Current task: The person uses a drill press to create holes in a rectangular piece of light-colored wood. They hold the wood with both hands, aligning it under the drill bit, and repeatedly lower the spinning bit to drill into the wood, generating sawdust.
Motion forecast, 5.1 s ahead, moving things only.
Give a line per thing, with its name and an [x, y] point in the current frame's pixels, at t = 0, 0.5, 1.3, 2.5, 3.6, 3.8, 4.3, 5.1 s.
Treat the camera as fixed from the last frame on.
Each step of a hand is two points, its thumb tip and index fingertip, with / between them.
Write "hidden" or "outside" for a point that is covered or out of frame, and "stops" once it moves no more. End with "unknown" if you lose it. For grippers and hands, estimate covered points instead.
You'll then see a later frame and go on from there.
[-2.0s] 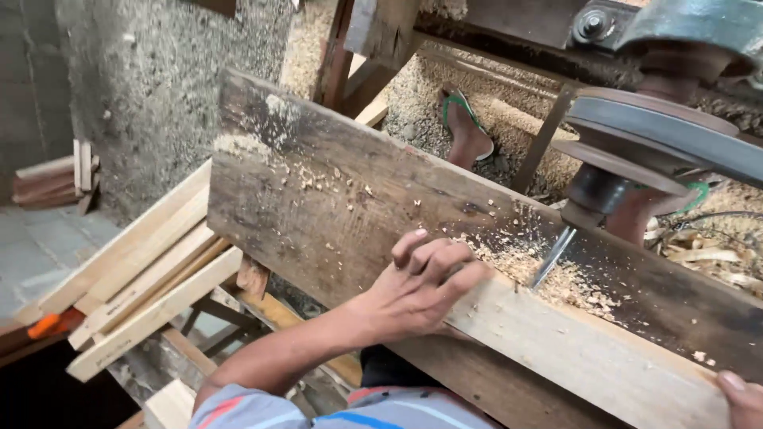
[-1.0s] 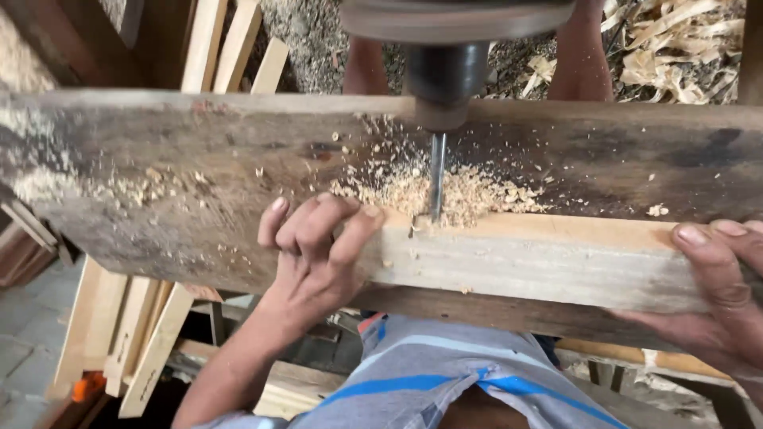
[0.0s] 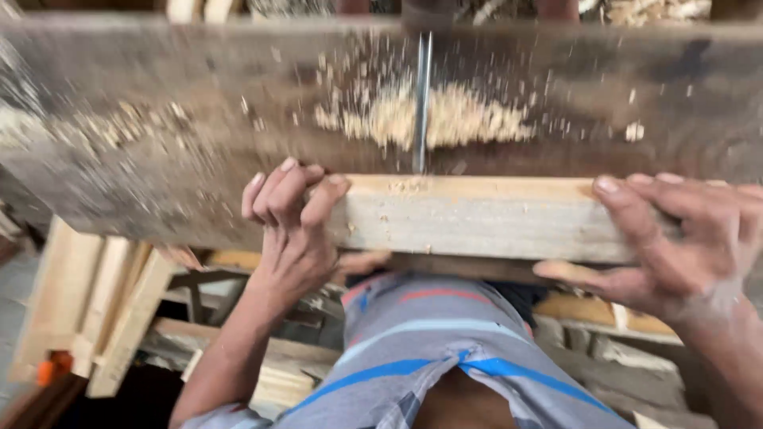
light-colored wooden board: [483, 219] [450, 358] [455, 323] [475, 407] [502, 166] [501, 162] [496, 162] [486, 174]
left hand: [396, 255]/[339, 184] [353, 350]/[344, 367] [464, 353]/[444, 360] [426, 388]/[366, 393] [387, 172]/[358, 113] [376, 166]/[353, 115] [375, 166]/[346, 112] [373, 197]/[335, 139]
right hand: [544, 268]/[609, 187] [556, 369]/[572, 397] [542, 370]/[569, 391] [491, 403]/outside [571, 234]/[657, 151] [570, 231]/[655, 148] [567, 233]/[653, 153] [555, 217]/[620, 159]

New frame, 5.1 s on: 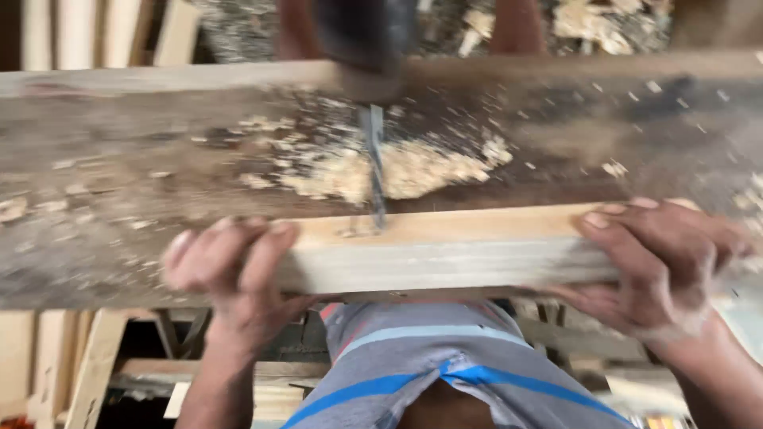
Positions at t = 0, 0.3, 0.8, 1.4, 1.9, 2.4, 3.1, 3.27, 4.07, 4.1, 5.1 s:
light-colored wooden board: [459, 250] [377, 274] [268, 270] [259, 270] [260, 270] [244, 267] [232, 264] [245, 267] [275, 261] [274, 260] [281, 259]
left hand: [333, 292]/[276, 231] [341, 315]/[240, 278] [286, 297]/[240, 238] [285, 301]/[230, 238] [285, 299]/[228, 235] [274, 307]/[219, 225] [266, 304]/[208, 216] [273, 293]/[212, 222] [290, 293]/[248, 231] [289, 293]/[247, 230] [295, 297]/[244, 225]
right hand: [538, 281]/[603, 219] [489, 306]/[542, 240] [441, 296]/[477, 236] [430, 302]/[469, 235] [435, 307]/[471, 234] [436, 300]/[472, 231] [437, 300]/[477, 219] [438, 304]/[476, 227] [452, 293]/[485, 229] [453, 293]/[485, 229] [470, 295]/[496, 222]

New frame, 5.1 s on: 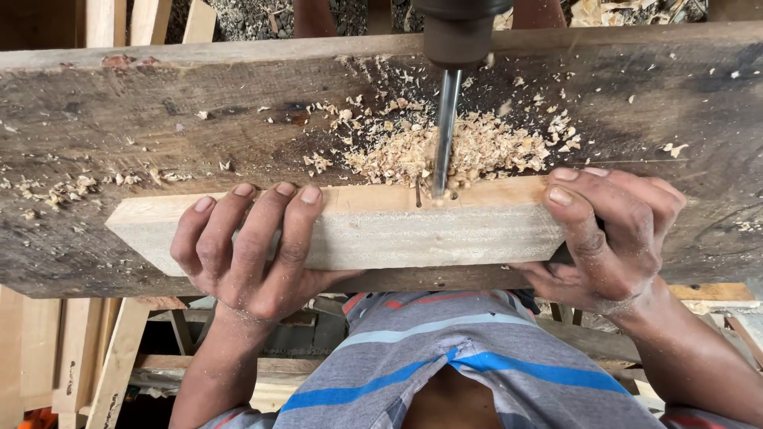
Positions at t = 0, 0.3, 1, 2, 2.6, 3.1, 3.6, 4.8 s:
light-colored wooden board: [343, 229] [345, 225] [338, 224] [336, 222] [331, 225] [335, 221] [332, 223] [326, 215]
left hand: [359, 263]/[312, 194] [362, 260]/[310, 189] [359, 260]/[313, 191] [350, 250]/[296, 189] [350, 260]/[306, 192] [354, 250]/[305, 189] [348, 250]/[300, 189] [353, 252]/[304, 183]
right hand: [522, 268]/[550, 195] [519, 256]/[562, 187] [506, 269]/[561, 201] [514, 253]/[564, 183] [490, 268]/[548, 201] [502, 258]/[557, 195] stops

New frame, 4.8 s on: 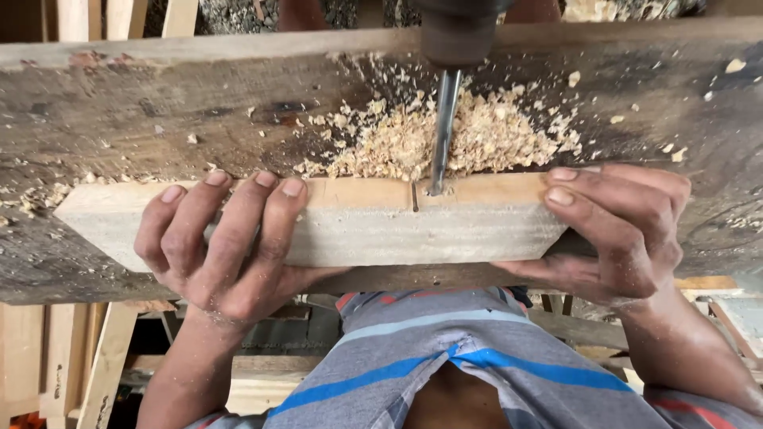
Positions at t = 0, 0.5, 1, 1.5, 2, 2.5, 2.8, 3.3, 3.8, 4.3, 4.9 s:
light-colored wooden board: [317, 224] [313, 234] [312, 230] [309, 231] [322, 228] [329, 235] [375, 276] [369, 261] [336, 247] stops
left hand: [346, 262]/[294, 192] [340, 270]/[289, 197] [338, 266]/[284, 196] [338, 270]/[282, 195] [347, 265]/[291, 194] [352, 280]/[303, 205] [365, 296]/[360, 248] [365, 272]/[353, 237] [346, 283]/[318, 215] [360, 288]/[316, 213] [360, 283]/[312, 205]
right hand: [494, 261]/[559, 203] [480, 268]/[544, 207] [491, 266]/[546, 199] [482, 266]/[544, 201] [503, 253]/[555, 198] [500, 269]/[557, 213] [456, 342]/[493, 263] [470, 297]/[513, 231] [456, 291]/[503, 210] [458, 294]/[503, 208] [461, 286]/[513, 202]

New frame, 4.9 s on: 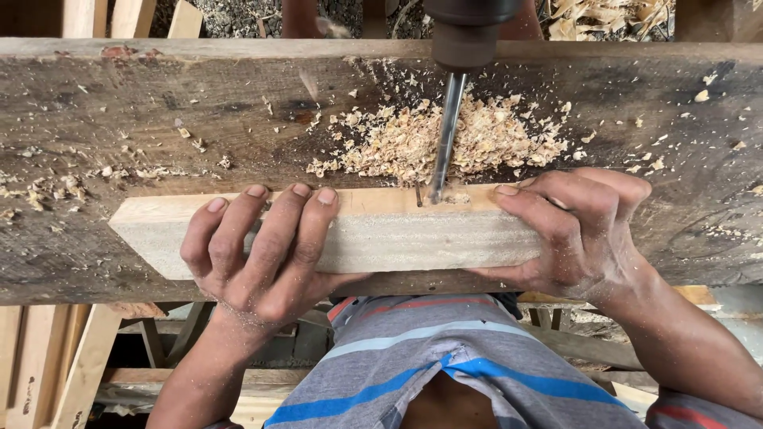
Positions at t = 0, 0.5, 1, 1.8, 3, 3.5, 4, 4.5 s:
light-colored wooden board: [346, 232] [344, 223] [346, 243] [343, 224] [342, 220] [339, 229] [336, 214] [339, 214]
left hand: [369, 269]/[325, 195] [368, 257]/[323, 183] [361, 274]/[329, 207] [362, 262]/[313, 187] [359, 252]/[317, 186] [356, 270]/[323, 189] [355, 256]/[324, 181] [362, 250]/[321, 178]
right hand: [461, 278]/[511, 197] [459, 268]/[513, 183] [452, 283]/[501, 208] [459, 259]/[505, 179] [461, 265]/[504, 175] [460, 275]/[505, 197] [469, 258]/[516, 186] [475, 263]/[519, 191]

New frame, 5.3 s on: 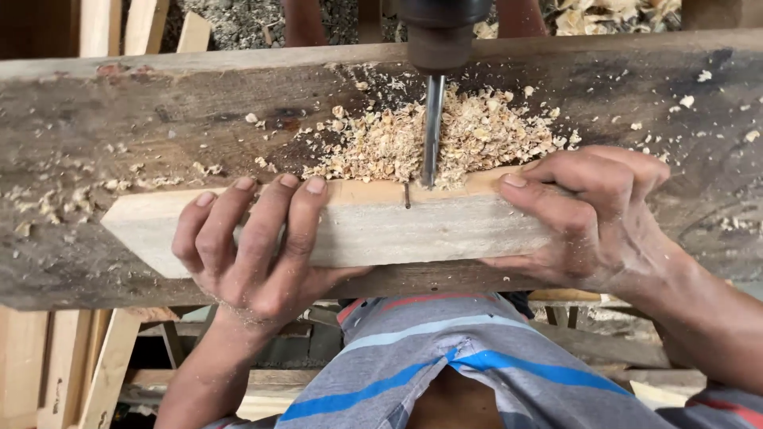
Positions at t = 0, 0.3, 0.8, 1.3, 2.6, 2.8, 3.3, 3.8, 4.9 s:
light-colored wooden board: [340, 224] [324, 225] [336, 229] [338, 253] [331, 289] [371, 281] [414, 286] [410, 271] [482, 233]
left hand: [365, 262]/[316, 186] [352, 259]/[298, 190] [358, 262]/[297, 186] [354, 319]/[290, 208] [367, 347]/[281, 250] [403, 339]/[322, 238] [431, 336]/[396, 264] [373, 307]/[316, 249] [389, 288]/[334, 213]
right hand: [483, 263]/[513, 186] [449, 260]/[495, 181] [456, 259]/[501, 184] [473, 279]/[522, 202] [465, 315]/[500, 226] [498, 303]/[538, 215] [462, 338]/[474, 271] [508, 303]/[547, 231] [574, 271]/[653, 195]

